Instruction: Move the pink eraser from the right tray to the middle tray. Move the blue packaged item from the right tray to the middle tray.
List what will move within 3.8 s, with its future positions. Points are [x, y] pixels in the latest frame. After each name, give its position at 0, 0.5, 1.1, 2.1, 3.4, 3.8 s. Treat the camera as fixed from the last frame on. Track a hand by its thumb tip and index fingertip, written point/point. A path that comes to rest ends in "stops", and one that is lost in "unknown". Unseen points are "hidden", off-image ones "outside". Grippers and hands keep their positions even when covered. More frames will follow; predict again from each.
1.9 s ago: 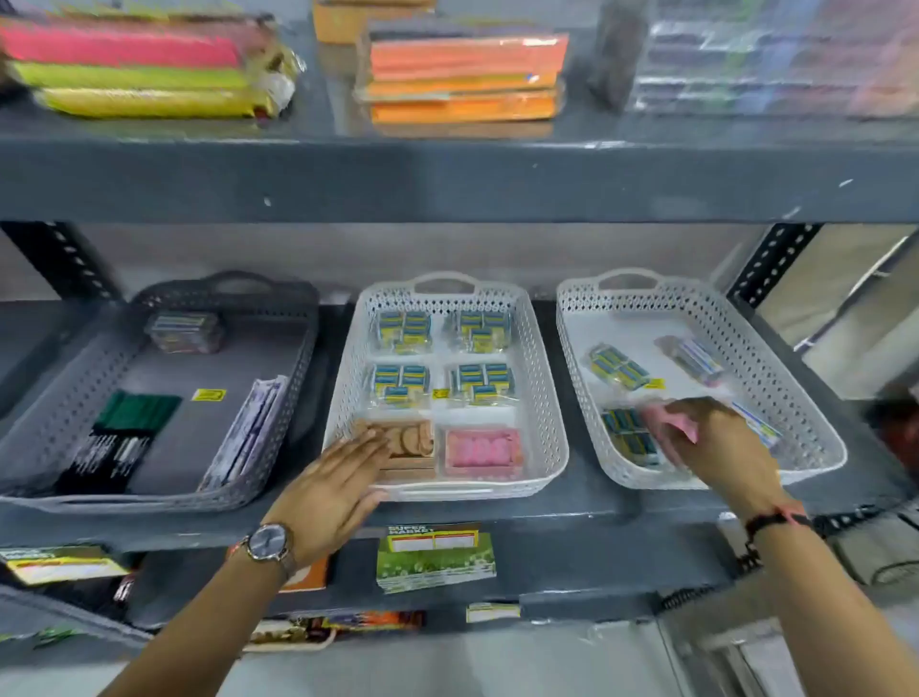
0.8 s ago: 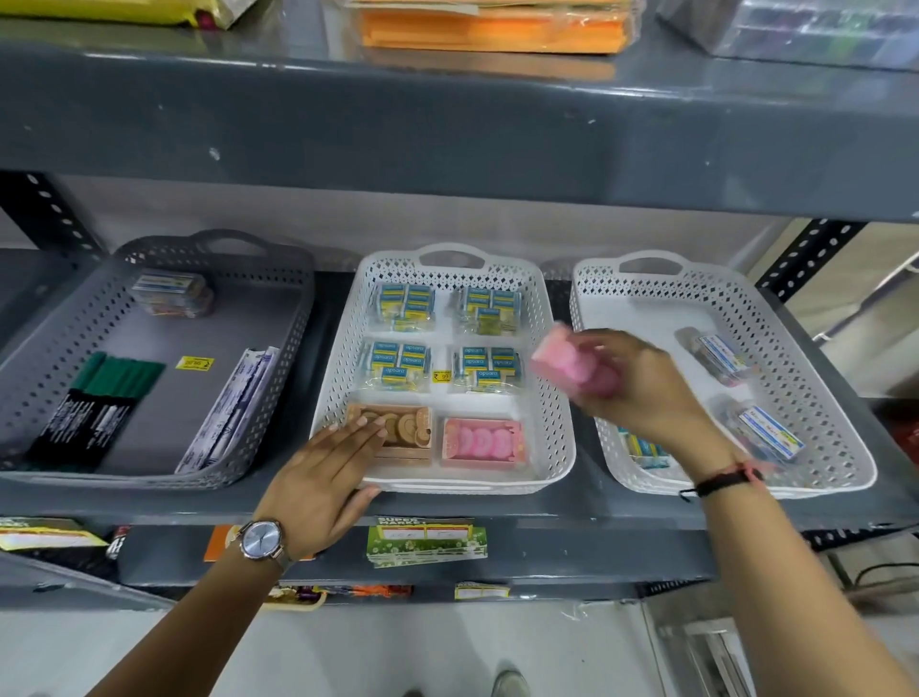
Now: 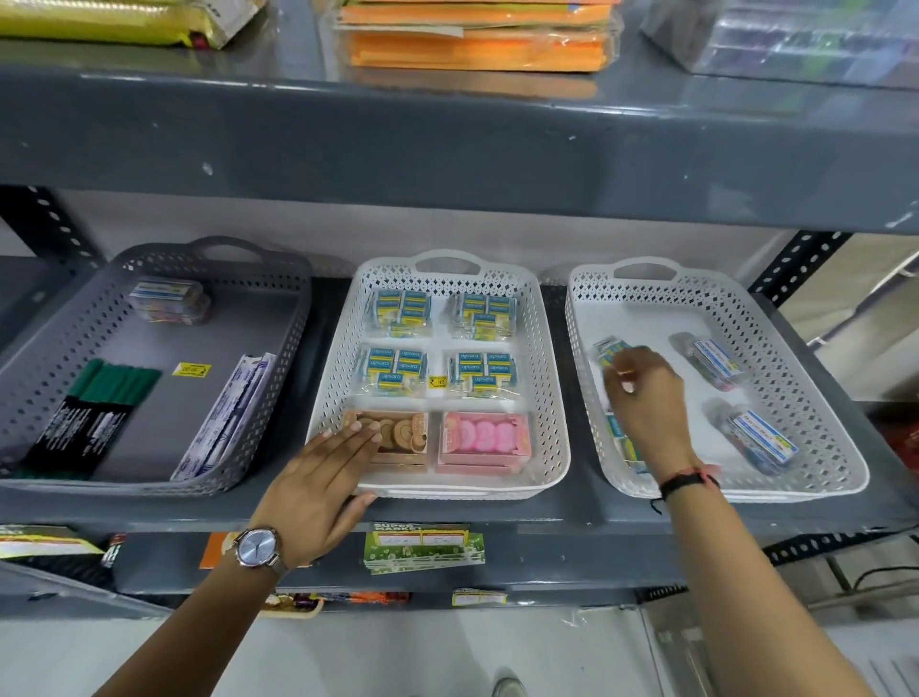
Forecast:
clear pack of blue and yellow erasers: [625, 441] [631, 398] [479, 369] [492, 366] stops
clear pack of blue and yellow erasers: [610, 354] [610, 354] [610, 354] [615, 359] [386, 361] [406, 364]
left hand: [376, 473]/[361, 446] [377, 473]/[363, 442] [376, 473]/[368, 434] [378, 473]/[364, 439] [384, 477]/[367, 438] [555, 489]/[518, 451]
right hand: [605, 384]/[612, 370] [615, 412]/[651, 395] [497, 389]/[480, 332] [608, 371]/[641, 360] [404, 372]/[402, 336] [662, 366]/[666, 347]

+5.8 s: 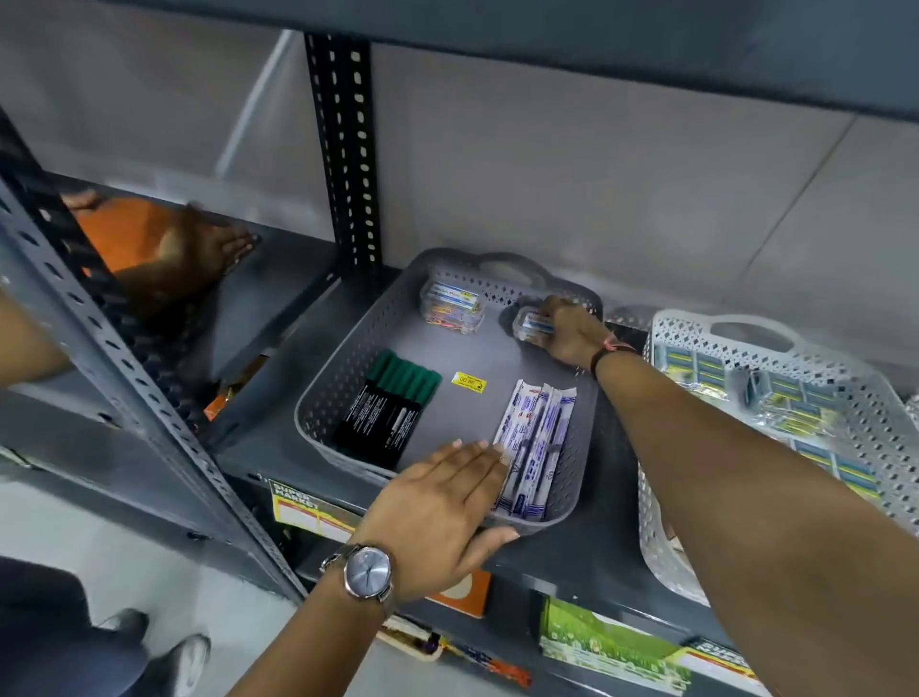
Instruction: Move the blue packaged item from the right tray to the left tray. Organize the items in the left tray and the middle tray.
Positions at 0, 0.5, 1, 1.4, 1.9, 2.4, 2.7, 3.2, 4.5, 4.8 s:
small clear box with blue label: hidden hidden outside outside outside outside [701, 311] [549, 325] [538, 328] [532, 326]
left hand: [510, 523]/[497, 468] [509, 523]/[494, 471] [775, 579]/[716, 518] outside outside [851, 656]/[805, 576] [590, 541]/[563, 488] [581, 558]/[559, 508] [514, 301]/[502, 313] [499, 287]/[518, 313]
right hand: [539, 336]/[542, 313] [537, 344]/[540, 320] [825, 351]/[815, 334] outside outside outside [724, 339]/[729, 317] [565, 342]/[575, 322] [571, 338]/[555, 329] [557, 339]/[544, 340]

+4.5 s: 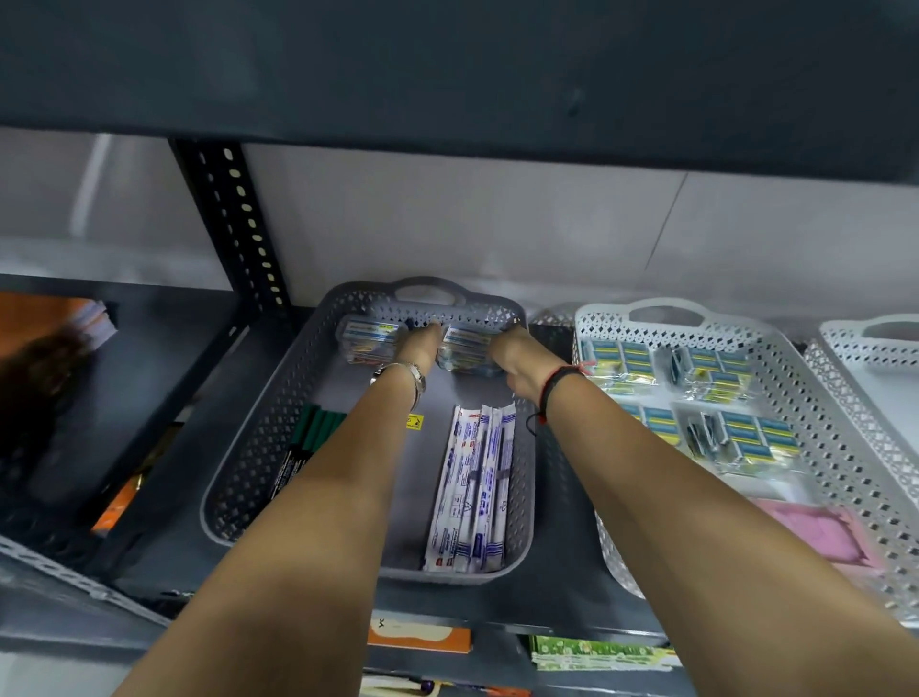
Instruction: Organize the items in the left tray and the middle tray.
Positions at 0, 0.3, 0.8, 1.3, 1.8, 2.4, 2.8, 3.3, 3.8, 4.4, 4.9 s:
clear pack of blue and yellow erasers: [747, 440] [747, 440] [747, 440] [747, 440] [747, 440] [747, 440] [747, 440] [750, 441] [761, 442] [777, 442] [777, 442]
clear pack of blue and yellow erasers: [653, 425] [653, 425] [653, 425] [653, 425] [653, 425] [664, 434] [703, 433] stops
left hand: [437, 325]/[427, 337] [418, 313]/[442, 336] [415, 310]/[410, 328] [480, 324]/[488, 341] [625, 360]/[613, 390] [624, 359]/[610, 387] [657, 344]/[626, 371] [734, 379]/[696, 407] [765, 375]/[751, 406] [769, 560]/[756, 517] [759, 559]/[749, 514]
right hand: [500, 354]/[483, 346] [486, 357]/[474, 358] [481, 352]/[475, 354] [618, 373]/[603, 379] [709, 436]/[697, 452] [694, 440]/[673, 434] [791, 414]/[764, 430] [806, 455]/[784, 459] [815, 433]/[786, 420] [844, 566]/[790, 500] [839, 574]/[783, 496]

